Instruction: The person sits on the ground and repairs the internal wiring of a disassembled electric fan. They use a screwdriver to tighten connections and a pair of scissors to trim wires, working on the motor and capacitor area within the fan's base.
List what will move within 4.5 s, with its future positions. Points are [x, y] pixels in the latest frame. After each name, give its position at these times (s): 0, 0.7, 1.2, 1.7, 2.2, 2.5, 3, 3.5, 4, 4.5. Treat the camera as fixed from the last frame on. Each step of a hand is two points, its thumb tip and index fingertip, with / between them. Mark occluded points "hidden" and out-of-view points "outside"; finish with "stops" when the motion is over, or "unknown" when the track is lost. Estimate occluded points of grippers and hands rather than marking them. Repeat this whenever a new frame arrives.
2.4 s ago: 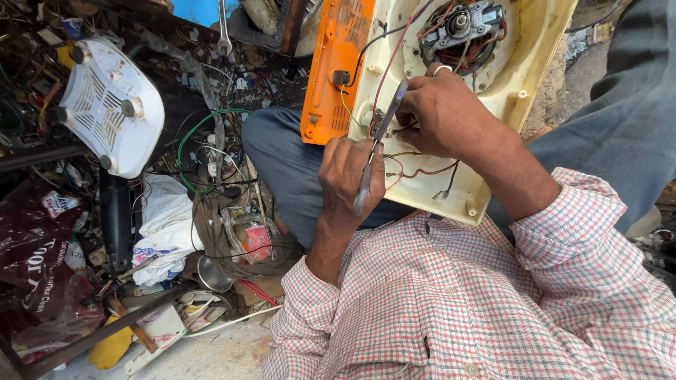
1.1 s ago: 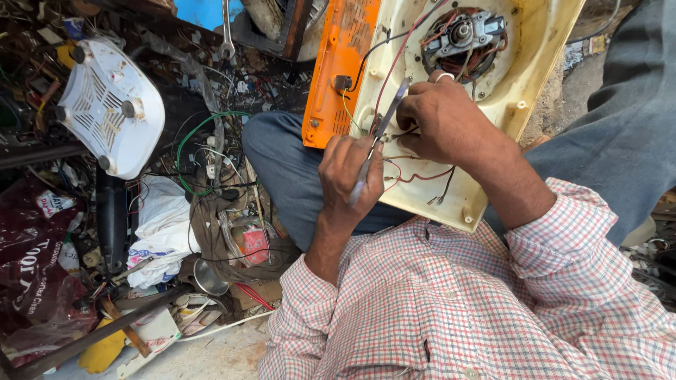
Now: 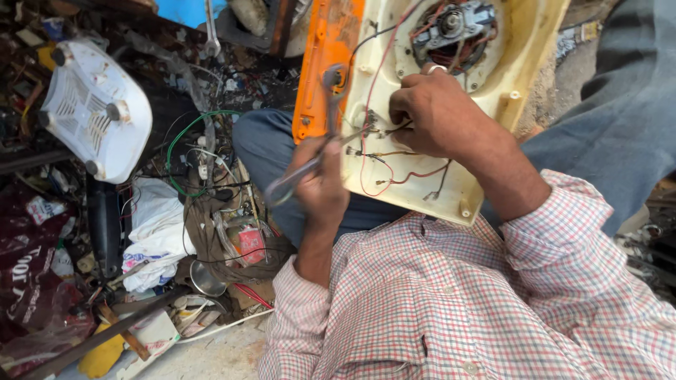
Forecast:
cream plastic motor housing with wires: [449, 95] [436, 96] [431, 99] [446, 74] [445, 78] [445, 78] [438, 96] [447, 96] [450, 92] [446, 96]
metal scissors: [315, 153] [232, 224] [226, 235] stops
yellow and green screwdriver: hidden [291, 241] [291, 241] [263, 217] [327, 223] [363, 212] [344, 199] [352, 194] [355, 190] [352, 186]
left hand: [330, 142]/[332, 145] [251, 212]/[238, 212] [266, 208]/[258, 201] [273, 236]/[272, 223] [299, 262]/[287, 233] [345, 243]/[330, 215] [329, 246]/[316, 217] [347, 236]/[325, 212] [351, 236]/[329, 214] [350, 228]/[330, 207]
right hand: [400, 138]/[403, 120] [414, 116]/[422, 96] [410, 121]/[416, 98] [405, 128]/[407, 106] [406, 184]/[379, 155] [421, 155]/[401, 122] [488, 113]/[549, 63] [460, 124]/[511, 64] [462, 121]/[514, 63] [464, 126]/[520, 53]

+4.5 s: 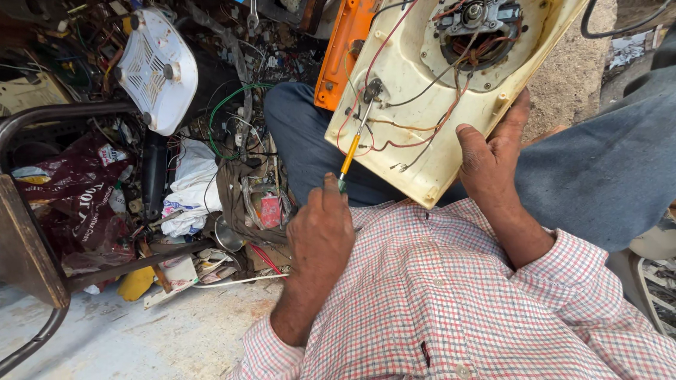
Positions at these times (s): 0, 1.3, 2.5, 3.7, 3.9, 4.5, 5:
cream plastic motor housing with wires: [444, 79] [445, 72] [455, 71] [441, 96] [442, 99] [446, 98] [453, 96]
yellow and green screwdriver: [349, 158] [330, 143] hidden [340, 176] [342, 177] [336, 168] [336, 170]
left hand: [345, 200]/[330, 177] [315, 180]/[307, 154] [325, 141]/[326, 140] [334, 214]/[328, 187] [333, 217]/[329, 190] [325, 201]/[325, 176] [321, 202]/[321, 176]
right hand: [459, 111]/[525, 41] [455, 113]/[521, 46] [394, 102]/[397, 77] [383, 136]/[385, 131] [381, 138]/[383, 131] [396, 141]/[399, 135] [396, 141]/[405, 135]

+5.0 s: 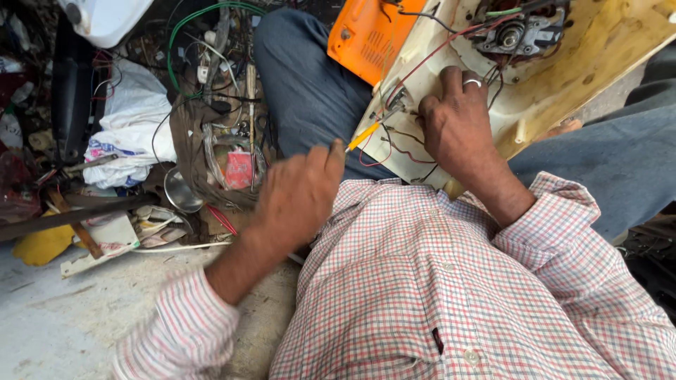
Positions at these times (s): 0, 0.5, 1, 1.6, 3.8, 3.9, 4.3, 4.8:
cream plastic motor housing with wires: [502, 74] [491, 74] [501, 70] [497, 66] [451, 21] [456, 14] [489, 72] [535, 77]
yellow and green screwdriver: [361, 138] [365, 140] [361, 155] [378, 153] hidden hidden hidden hidden
left hand: [331, 173]/[334, 142] [339, 176]/[340, 146] [339, 178]/[335, 161] [359, 196]/[355, 166] unknown
right hand: [418, 113]/[428, 108] [411, 112]/[421, 103] [423, 113]/[431, 109] [426, 118]/[433, 109] [408, 92]/[415, 73] [406, 94]/[416, 75] [440, 102]/[440, 94] [450, 107]/[447, 103]

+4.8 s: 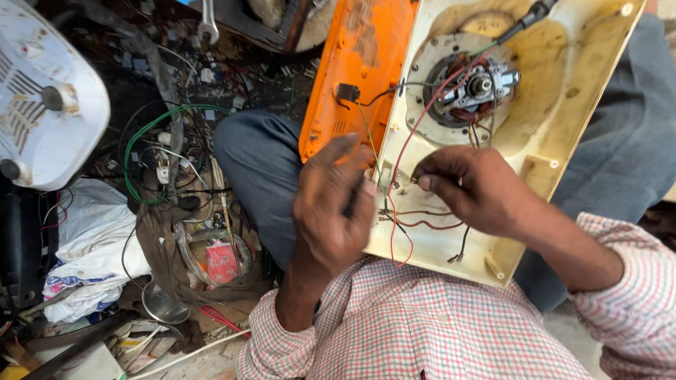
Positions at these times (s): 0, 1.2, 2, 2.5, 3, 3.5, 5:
cream plastic motor housing with wires: [491, 132] [484, 141] [471, 147] [461, 148] [467, 153] [468, 152] [428, 155]
left hand: [373, 183]/[363, 149] [416, 213]/[411, 176] [365, 209]/[361, 199] [310, 185]/[294, 165] [392, 226]/[398, 214] [379, 225]/[378, 210] [375, 193]/[345, 139]
right hand: [424, 186]/[419, 180] [432, 203]/[429, 186] [431, 178]/[435, 169] unknown

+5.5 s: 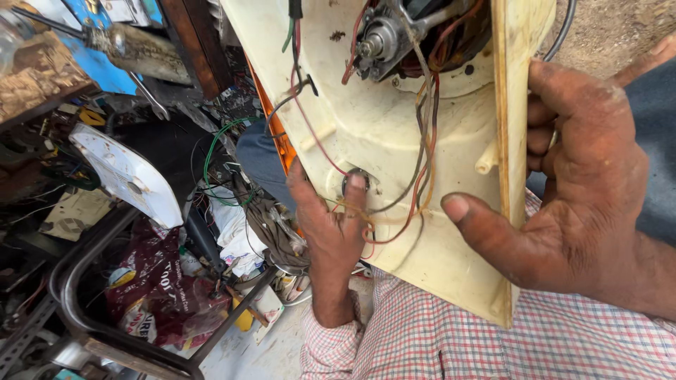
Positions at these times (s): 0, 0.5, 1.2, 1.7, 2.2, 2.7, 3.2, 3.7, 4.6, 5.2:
cream plastic motor housing with wires: [401, 127] [412, 124] [463, 127] [454, 128] [457, 126] [461, 129] [462, 133] [457, 137] [452, 128] [418, 173]
left hand: [352, 185]/[307, 154] [335, 205]/[302, 165] [364, 216]/[355, 199] [346, 182]/[354, 166] [356, 187]/[352, 154] [359, 184]/[365, 157] [360, 183]/[365, 149] [368, 174]/[357, 152] [357, 161]/[358, 149] [320, 198]/[313, 183]
right hand: [464, 200]/[533, 73] [492, 186]/[545, 56] [540, 167]/[584, 46] [543, 168]/[596, 44] [544, 163]/[594, 45] [540, 153]/[607, 37] [538, 149]/[604, 38] [542, 150]/[605, 42] [564, 146]/[616, 29] [478, 216]/[488, 191]

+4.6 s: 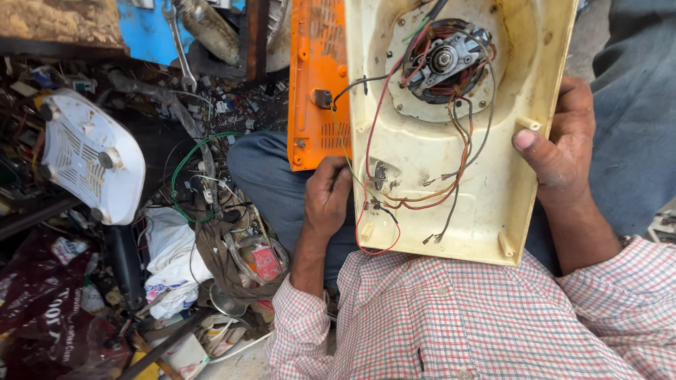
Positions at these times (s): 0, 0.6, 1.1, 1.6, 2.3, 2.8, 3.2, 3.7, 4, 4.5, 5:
cream plastic motor housing with wires: [449, 121] [443, 121] [443, 121] [443, 121] [443, 121] [443, 121] [443, 121] [441, 125] [442, 125] [436, 127] [432, 131]
left hand: [349, 171]/[351, 161] [326, 181]/[319, 169] [390, 210]/[394, 183] [411, 209]/[397, 193] [375, 201]/[367, 178] [387, 207]/[378, 192] [393, 211]/[387, 195] [375, 200]/[342, 172] [370, 196]/[334, 166] [373, 197]/[337, 164] [374, 194]/[344, 163]
right hand: [520, 134]/[538, 80] [466, 185]/[477, 157] [434, 201]/[422, 189] [431, 204]/[422, 185] [415, 186]/[414, 177] [424, 201]/[420, 194] [412, 208]/[409, 197] [415, 193]/[412, 178] [412, 192]/[416, 182] [407, 185]/[415, 179] [402, 188]/[401, 178]

